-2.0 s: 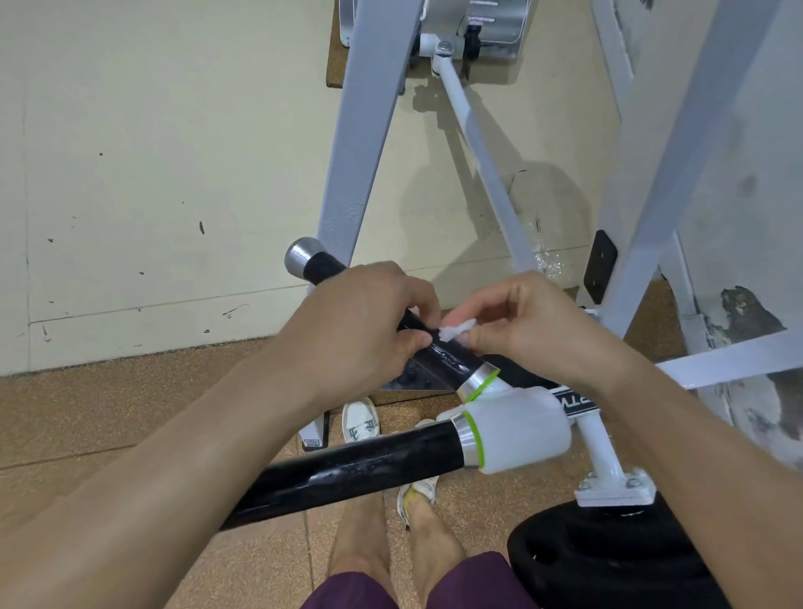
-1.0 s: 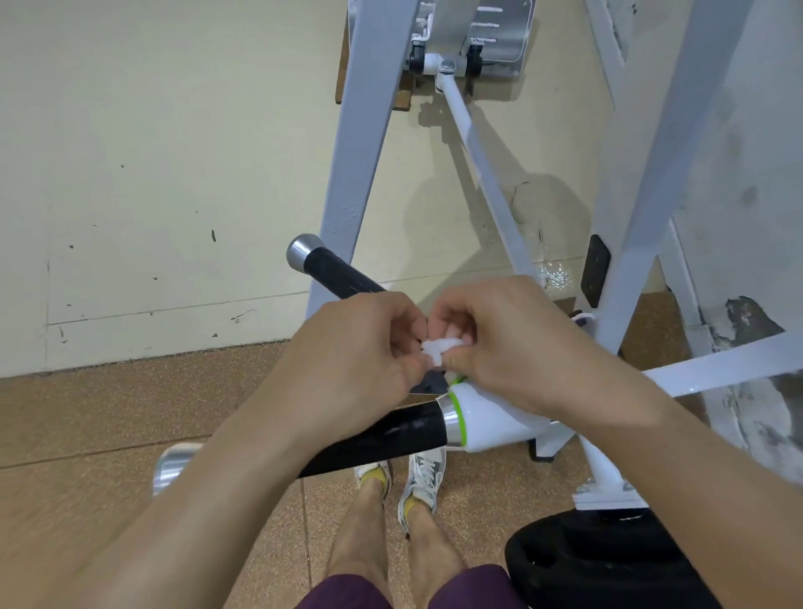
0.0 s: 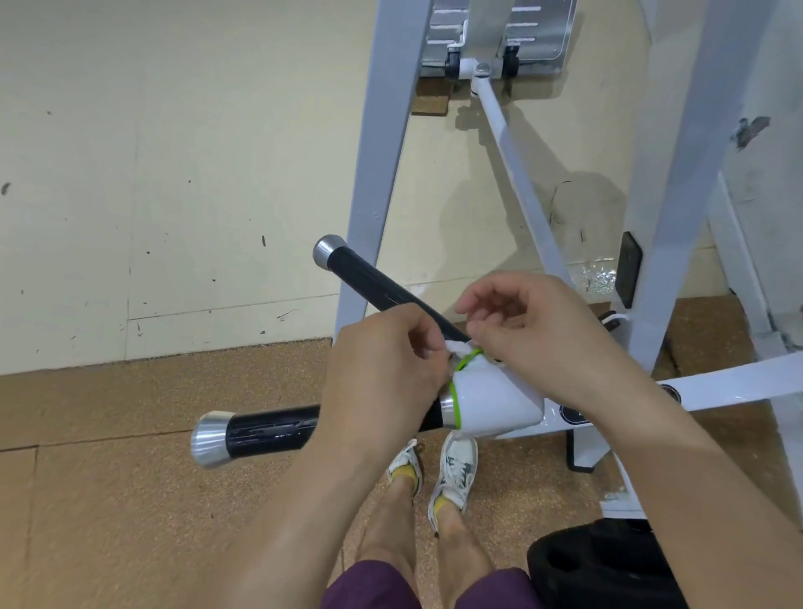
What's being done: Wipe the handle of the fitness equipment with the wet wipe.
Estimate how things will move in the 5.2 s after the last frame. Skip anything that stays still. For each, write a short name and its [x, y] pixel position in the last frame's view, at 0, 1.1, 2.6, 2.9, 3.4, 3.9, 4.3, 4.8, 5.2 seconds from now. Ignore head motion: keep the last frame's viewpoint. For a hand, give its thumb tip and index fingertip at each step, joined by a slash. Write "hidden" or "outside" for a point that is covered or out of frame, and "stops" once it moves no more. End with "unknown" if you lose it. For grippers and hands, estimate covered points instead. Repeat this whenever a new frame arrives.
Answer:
white wet wipe: [457, 352] [423, 335] [378, 313] [374, 309] [337, 282] [328, 269] [332, 280] [343, 242] [319, 228]
left hand: [438, 347]/[441, 352] [416, 336]/[408, 338] [381, 319]/[370, 312] [372, 315]/[364, 305] [343, 286]/[330, 283] [335, 284]/[329, 276] [332, 283]/[335, 274] [336, 234]/[344, 235] [315, 220]/[322, 228]
right hand: [472, 323]/[454, 315] [448, 343]/[451, 347] [442, 304]/[433, 315] [424, 305]/[407, 296] [416, 315]/[397, 305] [415, 316]/[407, 296] stops

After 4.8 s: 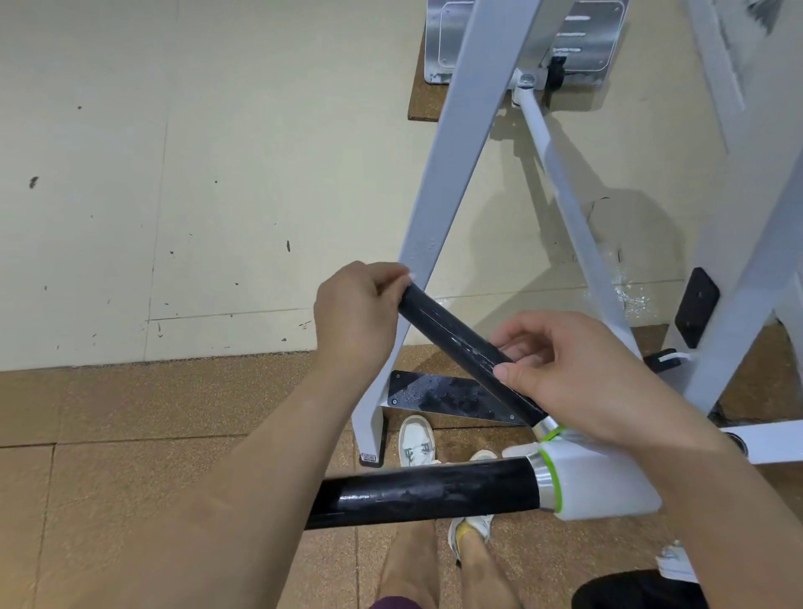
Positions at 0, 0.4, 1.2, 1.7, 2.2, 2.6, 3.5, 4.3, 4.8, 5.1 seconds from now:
white wet wipe: [409, 276] [382, 260] [420, 249] outside hidden hidden outside outside outside outside
left hand: [402, 268]/[410, 268] [380, 251]/[385, 259] [408, 237]/[406, 255] outside unknown
right hand: [493, 369]/[485, 350] [494, 366]/[486, 348] [549, 361]/[524, 343] unknown

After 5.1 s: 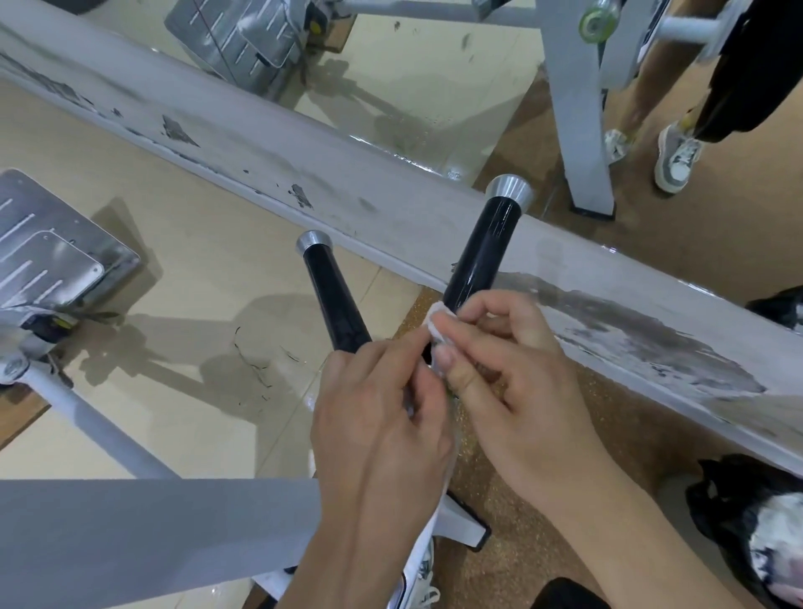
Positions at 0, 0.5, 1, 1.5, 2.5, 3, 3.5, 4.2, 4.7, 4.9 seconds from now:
white wet wipe: [435, 320] [429, 330] [466, 274] [456, 313] [473, 271] [496, 203] [495, 198] [503, 180] [497, 176] [499, 195]
left hand: [418, 353]/[445, 326] [414, 362]/[440, 328] [420, 355]/[437, 313] [450, 315]/[453, 295] [465, 307]/[460, 292] [498, 300]/[475, 268] [490, 281]/[468, 274] [510, 168]/[509, 167] [498, 163]/[499, 171] [496, 200]/[513, 189]
right hand: [438, 347]/[422, 317] [454, 337]/[431, 334] [488, 282]/[469, 269] [444, 320]/[431, 303] [473, 266]/[460, 262] [500, 200]/[492, 194] [504, 193]/[496, 185] [524, 175]/[523, 163] [520, 239]/[507, 195] [516, 254]/[502, 207]

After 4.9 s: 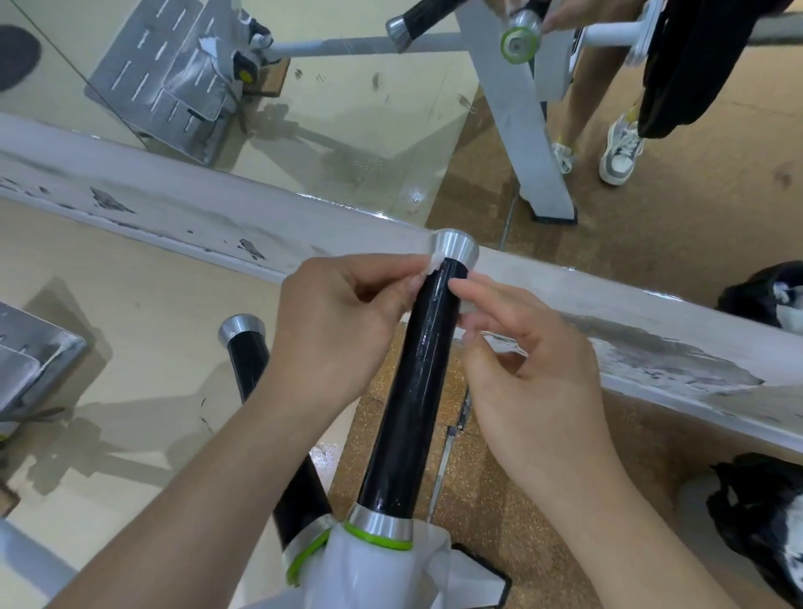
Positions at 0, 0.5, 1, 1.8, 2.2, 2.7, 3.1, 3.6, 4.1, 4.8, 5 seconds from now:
white wet wipe: [433, 264] [428, 250] [416, 295] [395, 355] [382, 394] [384, 394] [378, 418] [372, 482] [435, 478] [430, 450] [440, 422]
left hand: [431, 268]/[448, 256] [424, 257]/[430, 251] [410, 307]/[413, 311] [407, 318]/[404, 334] [396, 348]/[383, 374] [398, 370]/[384, 397] [373, 428]/[380, 428] [376, 474]/[377, 499] [424, 506]/[441, 461] [411, 498]/[416, 412] [409, 494]/[413, 415]
right hand: [467, 328]/[439, 277] [464, 335]/[438, 271] [456, 353]/[453, 299] [457, 402]/[447, 345] [465, 429]/[446, 390] [449, 441]/[431, 392] [453, 434]/[425, 408] [446, 501]/[422, 487] [426, 489]/[443, 471] [427, 472]/[438, 468] [435, 424]/[449, 430]

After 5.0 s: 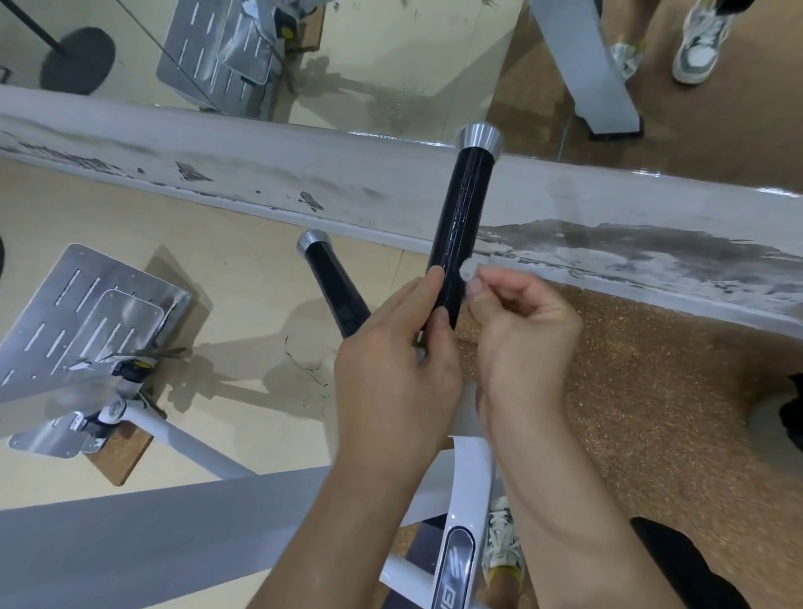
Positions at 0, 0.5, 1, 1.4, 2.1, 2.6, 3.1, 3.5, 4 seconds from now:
white wet wipe: [469, 270] [461, 285] [477, 222] [474, 217] [507, 135] [492, 181] [491, 185] [485, 171] [477, 151]
left hand: [444, 310]/[446, 260] [446, 272]/[447, 268] [440, 273]/[451, 260] [469, 228]/[465, 201] [473, 209]/[465, 154] [474, 209]/[468, 150] [471, 206]/[466, 147] [467, 206]/[460, 146] [468, 205]/[452, 145]
right hand: [467, 278]/[474, 269] [460, 295]/[462, 287] [478, 238]/[480, 229] [476, 234]/[479, 227] [500, 165]/[498, 154] [486, 190]/[477, 170] [483, 198]/[478, 180] [482, 192]/[467, 178] [502, 159]/[490, 169]

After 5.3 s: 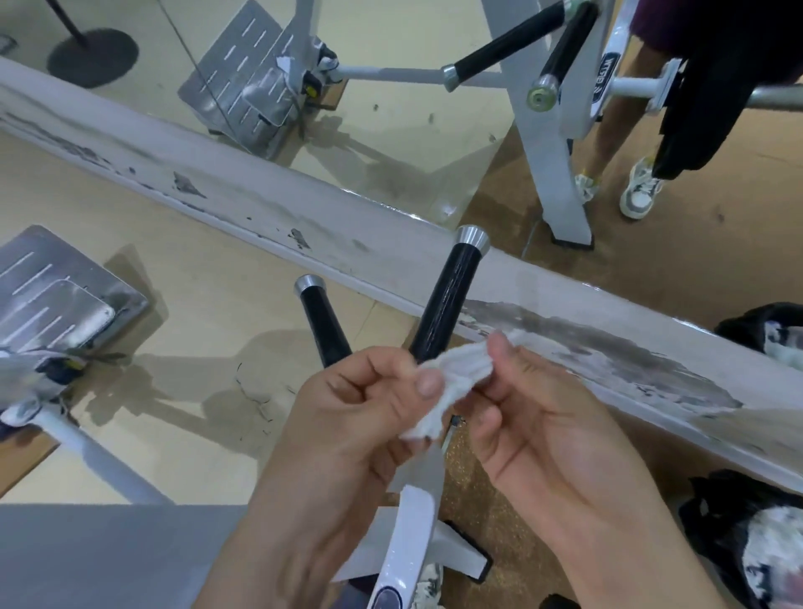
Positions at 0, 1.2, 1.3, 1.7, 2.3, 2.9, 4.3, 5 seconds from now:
white wet wipe: [449, 383] [329, 387] [331, 387] [338, 385] [348, 383] [350, 369] [329, 343] [336, 334]
left hand: [466, 392]/[444, 382] [346, 391]/[351, 376] [354, 383]/[359, 372] [362, 361]/[369, 359] [345, 392]/[348, 385] [341, 362]/[350, 350] [319, 324]/[319, 347] [333, 321]/[336, 320]
right hand: [486, 342]/[466, 357] [357, 373]/[340, 379] [355, 374]/[342, 382] [361, 359]/[339, 353] [347, 377]/[347, 381] [346, 367]/[330, 352] [346, 343]/[332, 336] [337, 334]/[332, 333]

